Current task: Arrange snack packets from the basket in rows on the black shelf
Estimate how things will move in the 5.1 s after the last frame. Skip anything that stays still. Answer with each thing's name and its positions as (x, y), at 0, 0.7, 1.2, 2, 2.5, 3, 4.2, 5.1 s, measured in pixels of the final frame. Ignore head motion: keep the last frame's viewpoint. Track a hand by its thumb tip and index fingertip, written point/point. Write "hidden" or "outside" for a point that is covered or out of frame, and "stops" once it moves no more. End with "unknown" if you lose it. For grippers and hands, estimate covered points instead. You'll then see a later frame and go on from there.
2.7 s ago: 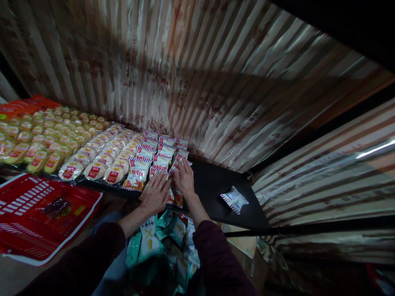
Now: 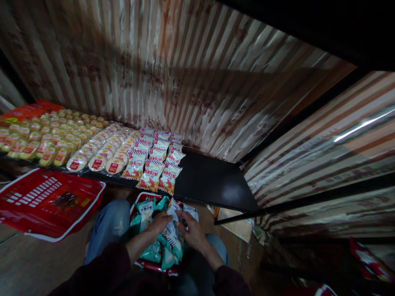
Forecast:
white and orange snack packet with striped edges: (175, 214) (178, 219) (177, 226) (174, 226) (175, 231) (175, 230) (174, 224) (177, 232)
left hand: (171, 215)/(172, 215) (176, 221)/(176, 217) (170, 225)/(175, 218) (174, 220)/(168, 206) (175, 214)/(173, 218) (174, 213)/(173, 214) (166, 212)/(160, 211) (171, 218)/(170, 218)
right hand: (178, 223)/(175, 213) (182, 221)/(181, 216) (178, 226)/(179, 216) (180, 218)/(176, 214) (180, 218)/(176, 217) (182, 213)/(179, 213) (186, 218)/(185, 220) unknown

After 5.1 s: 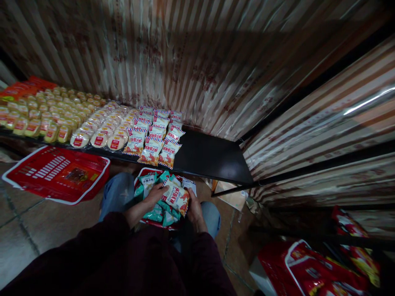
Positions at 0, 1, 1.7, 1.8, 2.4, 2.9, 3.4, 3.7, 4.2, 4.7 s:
white and orange snack packet with striped edges: (176, 197) (179, 193) (177, 191) (176, 192) (178, 193) (182, 190) (182, 190) (183, 191) (184, 192) (175, 189)
left hand: (171, 186)/(170, 187) (171, 175)/(170, 180) (174, 177)/(173, 180) (174, 177)/(174, 181) (175, 177)/(173, 184) (180, 186)/(179, 186) (176, 187)/(177, 192) (175, 187)/(176, 185) (182, 194)/(180, 184) (180, 190)/(177, 185)

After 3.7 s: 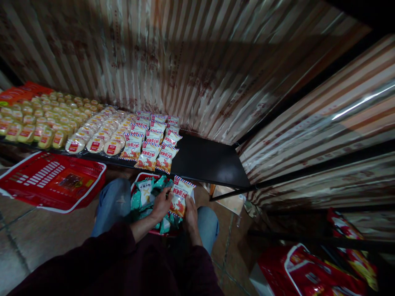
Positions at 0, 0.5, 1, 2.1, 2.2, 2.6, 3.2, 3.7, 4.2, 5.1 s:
white and orange snack packet with striped edges: (180, 197) (182, 197) (173, 194) (177, 190) (178, 190) (179, 187) (186, 185) (192, 184) (192, 180) (195, 152)
left hand: (172, 193)/(173, 191) (180, 199)/(177, 189) (178, 196)/(175, 190) unknown
right hand: (187, 196)/(183, 194) (188, 198)/(186, 193) (180, 199)/(177, 195) (188, 196)/(187, 191) (188, 196)/(187, 191) (188, 195)/(186, 188) (185, 195)/(191, 185) (194, 191)/(196, 183) (199, 184)/(200, 179) (200, 154)/(201, 155)

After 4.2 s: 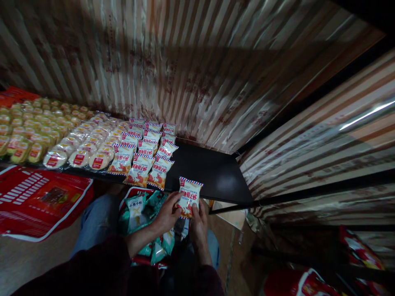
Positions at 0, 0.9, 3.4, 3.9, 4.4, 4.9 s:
white and orange snack packet with striped edges: (188, 197) (192, 162) (184, 139) stops
left hand: (179, 210)/(185, 194) (188, 172)/(187, 163) unknown
right hand: (195, 204)/(197, 196) (197, 167)/(198, 167) (185, 144)/(186, 141) unknown

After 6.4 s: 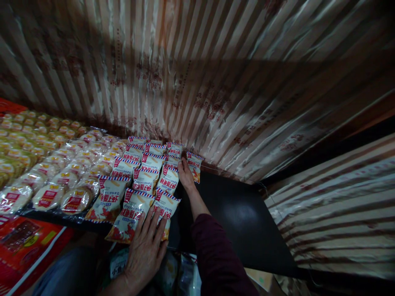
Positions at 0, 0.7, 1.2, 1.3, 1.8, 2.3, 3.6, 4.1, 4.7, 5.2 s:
white and orange snack packet with striped edges: (189, 275) (189, 275) (189, 275) (189, 275) (189, 275) (183, 273) outside outside outside outside
left hand: (166, 237)/(168, 217) (167, 237)/(168, 216) (165, 249)/(171, 229) (165, 264)/(176, 246) outside/(151, 295) outside/(136, 282) (156, 294)/(160, 287) outside/(148, 291) (152, 295)/(151, 282) (146, 293)/outside
right hand: (180, 162)/(181, 158) (183, 159)/(182, 157) (190, 167)/(187, 163) (192, 172)/(189, 167) (191, 243)/(184, 231) (189, 288)/(195, 269) outside outside outside outside

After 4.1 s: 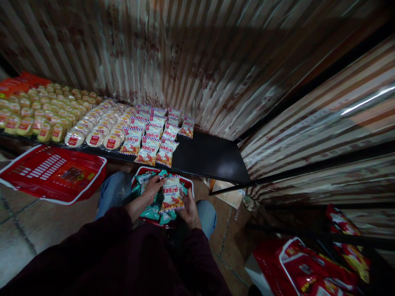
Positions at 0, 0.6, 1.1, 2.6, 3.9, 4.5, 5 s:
white and orange snack packet with striped edges: (172, 194) (170, 193) (169, 197) (180, 185) (178, 183) stops
left hand: (168, 178)/(165, 181) (167, 178)/(166, 177) (164, 181)/(164, 181) (176, 185)/(174, 181) (178, 182)/(178, 180) (179, 188)/(181, 182) (175, 188)/(177, 185)
right hand: (187, 188)/(174, 189) (173, 194)/(171, 188) (172, 200)/(171, 194) unknown

